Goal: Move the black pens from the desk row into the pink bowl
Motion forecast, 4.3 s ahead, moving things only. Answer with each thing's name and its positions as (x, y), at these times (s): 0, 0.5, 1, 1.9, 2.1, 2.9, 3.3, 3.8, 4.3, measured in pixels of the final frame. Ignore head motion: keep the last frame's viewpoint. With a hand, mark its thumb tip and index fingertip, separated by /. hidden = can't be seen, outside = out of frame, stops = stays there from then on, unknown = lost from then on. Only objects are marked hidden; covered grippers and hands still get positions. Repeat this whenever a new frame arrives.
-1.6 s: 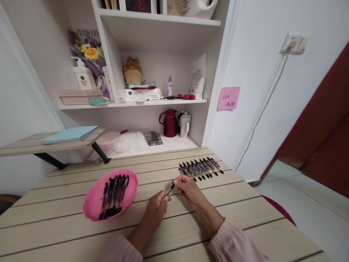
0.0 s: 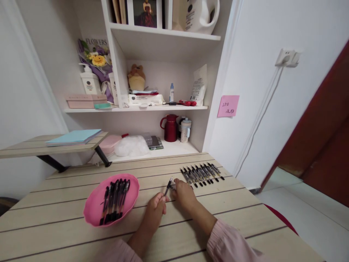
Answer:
black gel pen: (167, 190) (172, 193) (172, 194) (119, 189) (121, 189) (178, 182) (159, 192) (162, 191) (175, 194)
clear and black pen cap: (174, 186) (186, 177) (178, 185) hidden hidden hidden hidden hidden hidden
left hand: (166, 198)/(168, 202) (170, 201)/(172, 207) (170, 202)/(172, 207) (122, 195)/(122, 195) (126, 199)/(124, 197) (173, 201)/(172, 198) (162, 190)/(162, 192) (166, 191)/(167, 195) (178, 200)/(177, 207)
right hand: (177, 192)/(175, 188) (186, 176)/(186, 175) (175, 185)/(175, 186) (176, 187)/(177, 192) (175, 190)/(177, 196) (188, 190)/(188, 192) (176, 191)/(177, 195) (192, 184)/(192, 184) (183, 177)/(182, 177)

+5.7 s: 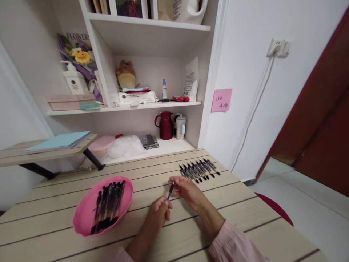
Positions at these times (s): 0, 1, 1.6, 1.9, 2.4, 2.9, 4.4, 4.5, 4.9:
clear and black pen cap: (197, 180) (197, 180) (197, 180) (197, 180) (192, 178) (188, 176) (177, 180) (176, 181) (172, 183)
right hand: (174, 181)/(172, 182) (174, 184)/(175, 185) (174, 183)/(174, 185) (174, 182)/(172, 183) (187, 169)/(186, 172) (185, 177)/(185, 176) (173, 181)/(174, 184) (171, 183)/(173, 187) (167, 186)/(172, 196)

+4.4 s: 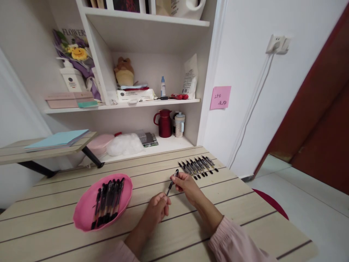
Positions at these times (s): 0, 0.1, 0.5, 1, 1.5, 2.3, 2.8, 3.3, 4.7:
black gel pen: (169, 190) (169, 190) (167, 190) (138, 176) (108, 193) hidden hidden hidden hidden
black gel pen: (182, 168) (182, 168) (182, 168) (182, 168) (182, 168) (161, 183) (152, 186) (159, 185) (169, 187)
clear and black pen cap: (175, 176) (174, 178) (170, 180) (144, 167) hidden hidden hidden hidden hidden
left hand: (169, 197)/(170, 204) (168, 197)/(169, 203) (168, 197)/(169, 203) (135, 186)/(137, 184) (110, 198)/(111, 200) (162, 185)/(161, 184) (156, 185)/(156, 189) (162, 187)/(163, 194) (171, 193)/(171, 201)
right hand: (172, 177)/(172, 181) (170, 180)/(171, 184) (165, 183)/(170, 192) (171, 180)/(168, 189) (168, 183)/(169, 194) (168, 189)/(171, 197) (190, 174)/(191, 173) (193, 175)/(192, 175) (171, 176)/(171, 178)

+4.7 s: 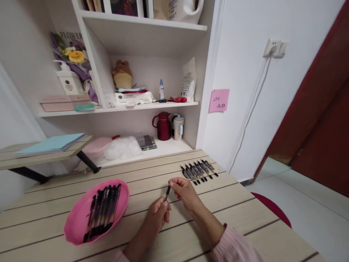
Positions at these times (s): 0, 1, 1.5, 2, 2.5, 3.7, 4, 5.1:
clear and black pen cap: (195, 182) (195, 182) (195, 182) (195, 182) (191, 174) (174, 176) (176, 173) (168, 185)
right hand: (170, 183)/(169, 184) (170, 186)/(170, 187) (171, 185)/(170, 185) (170, 187)/(172, 189) (185, 175)/(186, 175) (174, 177)/(174, 181) (175, 172)/(176, 175) (164, 186)/(164, 189)

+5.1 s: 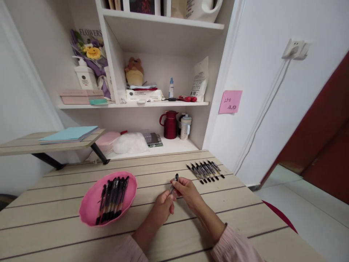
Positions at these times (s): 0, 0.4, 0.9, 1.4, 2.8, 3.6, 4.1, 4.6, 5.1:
black gel pen: (173, 188) (141, 173) (116, 186) hidden hidden hidden hidden hidden hidden
black gel pen: (191, 171) (191, 171) (191, 171) (191, 171) (168, 184) (173, 188) stops
clear and black pen cap: (176, 180) (145, 165) hidden hidden hidden hidden hidden hidden hidden
left hand: (174, 195)/(174, 201) (136, 183)/(138, 183) (118, 191)/(117, 192) (159, 199)/(160, 199) (169, 187)/(170, 193) (172, 192)/(173, 198) stops
right hand: (172, 181)/(171, 184) (177, 177)/(173, 183) (175, 182)/(176, 188) (200, 179)/(203, 181) (192, 176)/(191, 174) (179, 176)/(178, 178) (177, 177)/(178, 181) (177, 180)/(177, 181) (177, 180)/(179, 183)

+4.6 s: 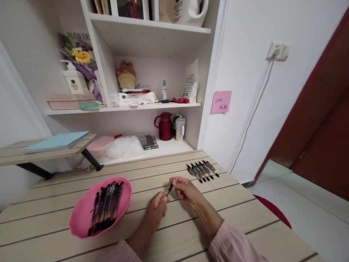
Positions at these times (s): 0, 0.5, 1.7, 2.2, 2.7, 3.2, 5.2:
clear and black pen cap: (200, 180) (200, 180) (194, 173) (182, 170) (174, 181) (175, 186) hidden
right hand: (172, 183)/(172, 184) (172, 183)/(174, 186) (190, 173)/(190, 173) (180, 172)/(182, 171) (171, 183)/(172, 181) (170, 186)/(171, 186) (198, 179)/(199, 180)

